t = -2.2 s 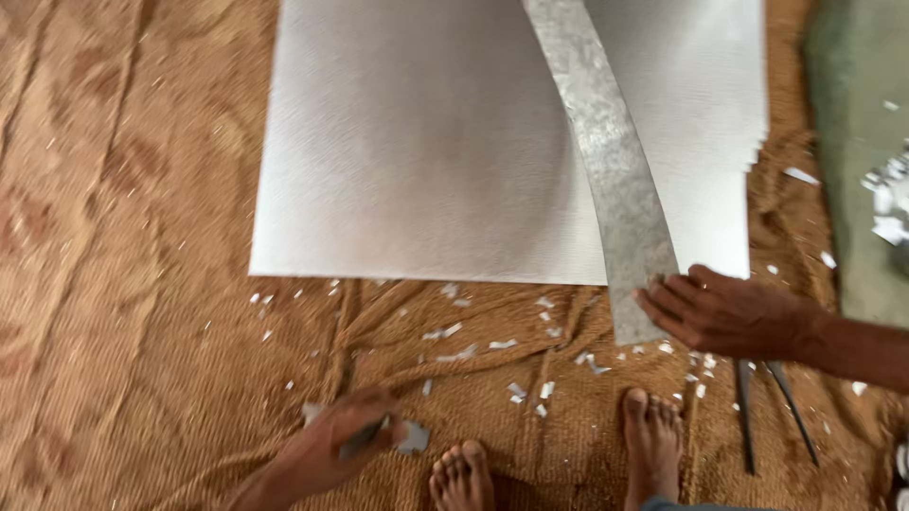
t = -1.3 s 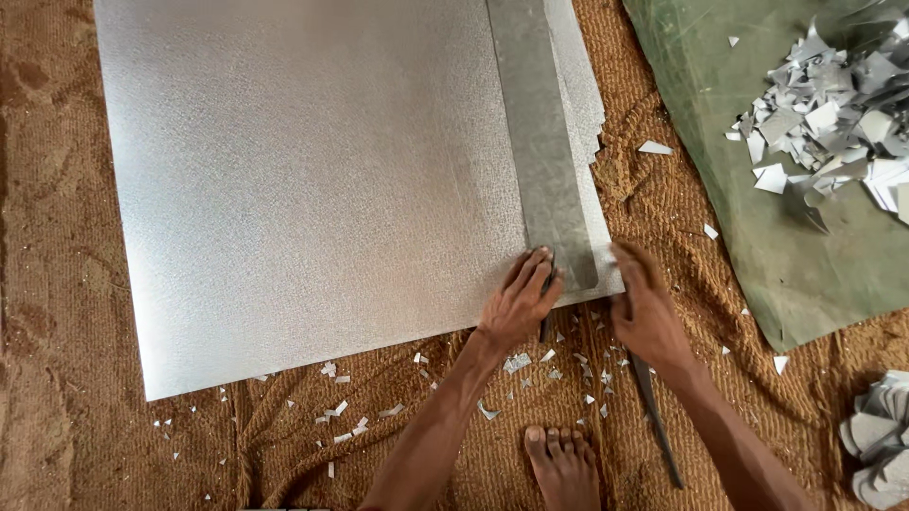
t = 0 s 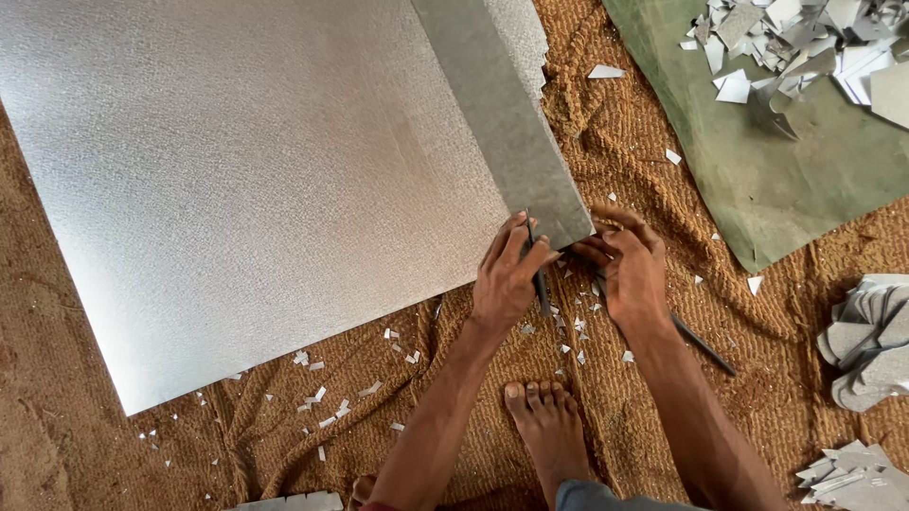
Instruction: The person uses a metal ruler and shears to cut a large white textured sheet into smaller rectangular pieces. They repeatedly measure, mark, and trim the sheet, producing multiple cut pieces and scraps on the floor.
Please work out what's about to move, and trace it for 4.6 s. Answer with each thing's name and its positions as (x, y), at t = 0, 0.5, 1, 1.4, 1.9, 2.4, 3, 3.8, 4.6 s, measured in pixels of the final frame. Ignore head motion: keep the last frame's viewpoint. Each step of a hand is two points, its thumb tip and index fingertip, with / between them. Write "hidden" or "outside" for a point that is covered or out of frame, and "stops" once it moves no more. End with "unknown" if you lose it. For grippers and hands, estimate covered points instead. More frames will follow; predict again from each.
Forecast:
large textured metal sheet: (284, 156) (289, 160) (293, 163) (291, 168) (290, 168) (277, 177) (280, 173) (303, 174) (299, 181)
long wide metal ruler strip: (494, 106) (499, 108) (505, 114) (506, 115) (508, 117) (502, 123) (508, 121) (524, 134) (659, 126)
thin black scriber: (537, 273) (536, 270) (537, 271) (537, 273) (538, 273) (536, 272) (528, 287) (569, 312) (559, 307)
left hand: (557, 248)/(545, 237) (543, 237)/(553, 226) (542, 231)/(555, 229) (538, 232)/(552, 230) (533, 220)/(551, 223) (534, 231)/(545, 224) (525, 234)/(513, 221) (553, 248)/(552, 244) (507, 256)/(512, 261)
right hand: (610, 237)/(599, 211) (578, 210)/(584, 206) (583, 206)/(586, 205) (579, 199)/(583, 201) (579, 191)/(572, 197) (539, 212)/(554, 215) (547, 201)/(561, 198) (569, 202)/(581, 199) (777, 226)/(846, 205)

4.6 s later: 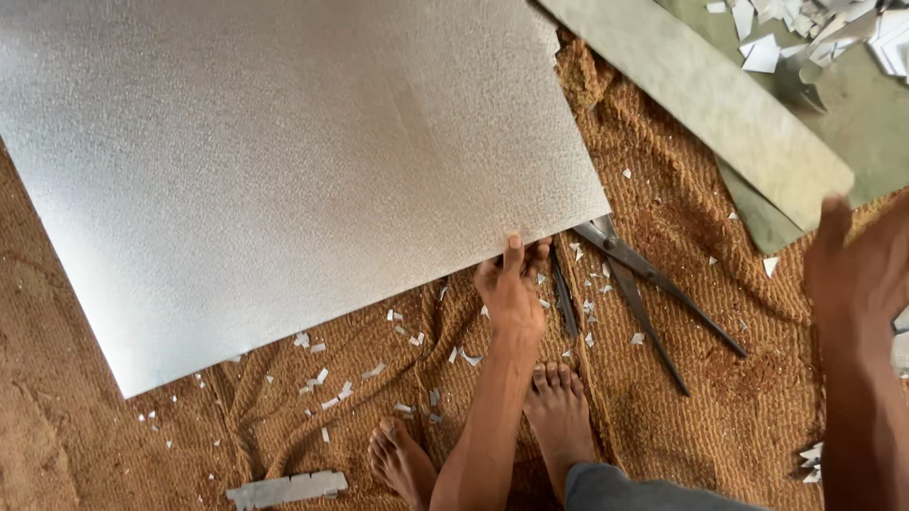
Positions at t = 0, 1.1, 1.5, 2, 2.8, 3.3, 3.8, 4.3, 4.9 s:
large textured metal sheet: (291, 149) (315, 164) (328, 173) (339, 178) (347, 183) (364, 155) (366, 160) (356, 158) (356, 161)
long dark metal shears: (633, 273) (624, 321) (612, 288) (624, 282) (624, 286) (607, 219) (603, 223) (605, 220) (658, 318)
left hand: (517, 232)/(522, 238) (517, 232)/(528, 240) (516, 225)/(519, 232) (515, 217)/(518, 220) (519, 210)/(520, 218) (570, 141)/(563, 140) (564, 152)/(564, 152) (563, 158)/(561, 168) (545, 231)/(555, 237)
right hand: (814, 201)/(895, 177) (631, 418)/(603, 366) (685, 381)/(636, 341) (683, 343)/(680, 343) (687, 364)/(682, 360) (576, 331)/(578, 301) (565, 337)/(574, 328) (575, 341)/(579, 335) (685, 394)/(664, 383)

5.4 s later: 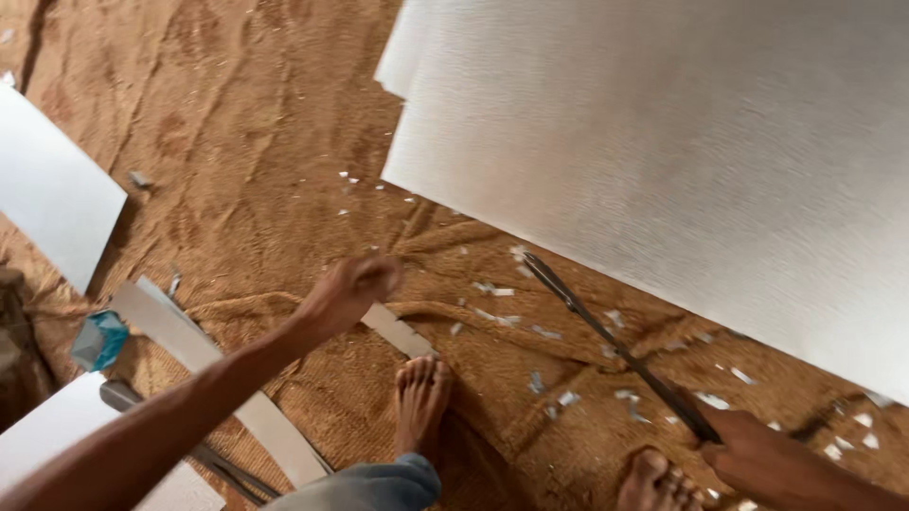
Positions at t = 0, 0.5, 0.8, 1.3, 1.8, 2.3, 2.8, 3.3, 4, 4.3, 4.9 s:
large textured metal sheet: (668, 149) (570, 138) (544, 155) (529, 164) (524, 163) (523, 161) (521, 158) (517, 161) (504, 155) (502, 156) (481, 169)
long dark metal shears: (614, 343) (440, 291) (402, 285) (378, 235) (389, 239) (382, 230) (339, 229) (275, 219) (260, 223) (259, 228) (442, 319)
left hand: (395, 276)/(399, 284) (346, 170)/(350, 181) (341, 168)/(334, 184) (341, 164)/(342, 171) (346, 166)/(347, 169) (346, 168)/(345, 169) (329, 162)/(335, 158) (326, 172)/(332, 162) (312, 173)/(324, 152) (317, 177)/(323, 160) (307, 186)/(316, 180)
right hand: (693, 447)/(678, 414) (460, 383)/(465, 379) (405, 375)/(408, 357) (379, 334)/(388, 291) (386, 333)/(388, 326) (376, 331)/(390, 302) (313, 329)/(327, 293) (239, 288)/(260, 268) (252, 287)/(255, 281) (255, 297)/(259, 277) (453, 394)/(492, 363)

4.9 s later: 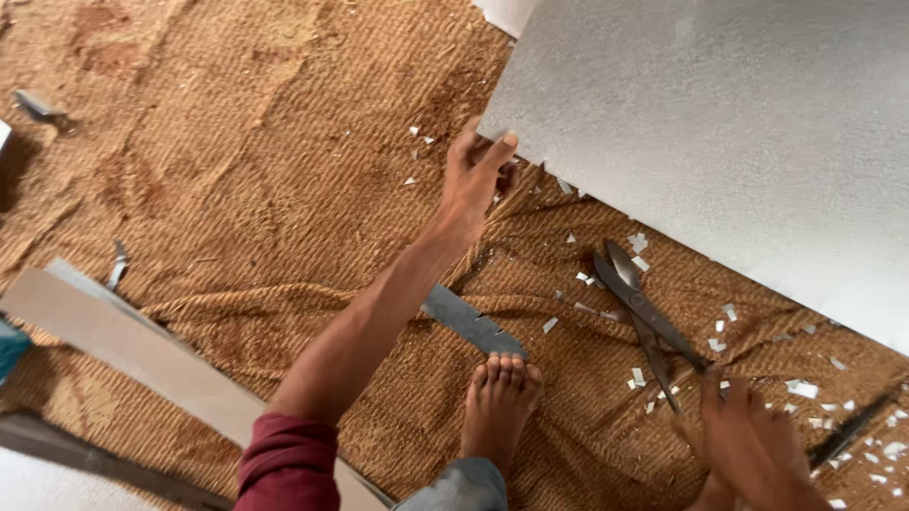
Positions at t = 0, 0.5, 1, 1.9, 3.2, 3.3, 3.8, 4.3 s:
large textured metal sheet: (724, 128) (678, 138) (694, 173) (718, 179) stops
long dark metal shears: (646, 319) (661, 339) stops
small notched metal template: (469, 321) (469, 321) (466, 318) (498, 244) (457, 191) (458, 189) (463, 168) (481, 124)
left hand: (512, 132)/(503, 125) (467, 166)/(477, 160) (454, 349)/(485, 327) (522, 232)/(517, 217) (516, 197)/(534, 200) (520, 194)/(536, 197) (527, 168)/(550, 172) (557, 116)/(584, 115)
right hand: (672, 412)/(707, 369) (551, 157)/(548, 138) (592, 233)/(586, 224) (593, 254)/(588, 223) (574, 227)/(567, 204) (573, 226)/(566, 201) (570, 218)/(563, 192) (567, 214)/(561, 197)

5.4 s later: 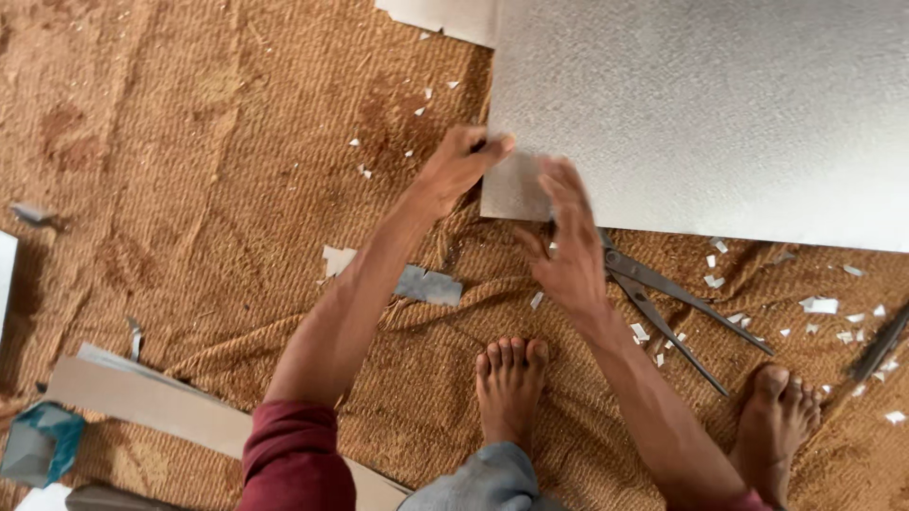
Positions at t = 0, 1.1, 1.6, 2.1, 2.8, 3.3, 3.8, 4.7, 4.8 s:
large textured metal sheet: (703, 114) (696, 66) outside outside outside (797, 10) (820, 29) (815, 41) (809, 41)
long dark metal shears: (646, 287) (646, 287) (646, 287) (620, 330) (669, 355) (710, 349) (709, 303) stops
left hand: (518, 135)/(496, 150) (541, 263)/(538, 269) (764, 201)/(755, 211) (857, 206)/(833, 213) (861, 207)/(833, 206) (850, 197)/(831, 203) (868, 197)/(852, 201) (869, 194)/(860, 187) (864, 193)/(852, 188)
right hand: (519, 228)/(549, 180) (899, 208)/(893, 207) (866, 281)/outside (648, 439)/(686, 402) (614, 400)/(598, 408) (779, 388)/(773, 391) (853, 416)/(889, 419) (887, 393)/(880, 408) (885, 394)/(879, 408)

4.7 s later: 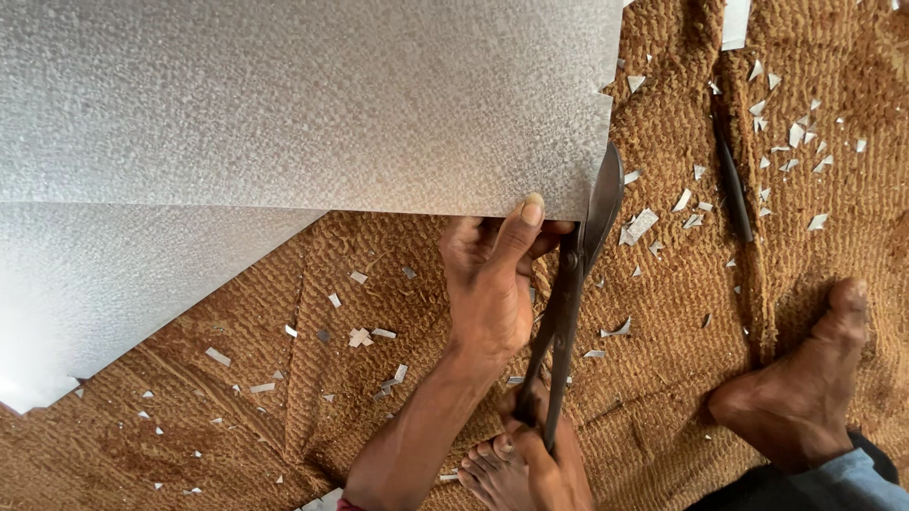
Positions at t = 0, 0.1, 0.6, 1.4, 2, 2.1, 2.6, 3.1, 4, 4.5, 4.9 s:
large textured metal sheet: (313, 102) (310, 106) (303, 105) (277, 188) (145, 279) (137, 269) (128, 253) (153, 172) outside outside (167, 2)
long dark metal shears: (571, 284) (571, 279) (577, 274) (528, 256) (661, 226) (646, 220) (645, 209) stops
left hand: (534, 216)/(523, 206) (531, 215)/(519, 210) (530, 215)/(522, 215) (478, 236)/(483, 281) (286, 495)/(303, 474) (284, 502)/(302, 477) (370, 495)/(340, 460) (412, 463)/(387, 442) (411, 440)/(385, 424) outside/(246, 506) outside
right hand: (792, 303)/(801, 313) (791, 303)/(802, 312) (801, 298)/(791, 307) (430, 391)/(417, 380) (746, 379)/(759, 343) (731, 369)/(740, 333) (814, 73)/outside (727, 307)/(739, 263) unknown

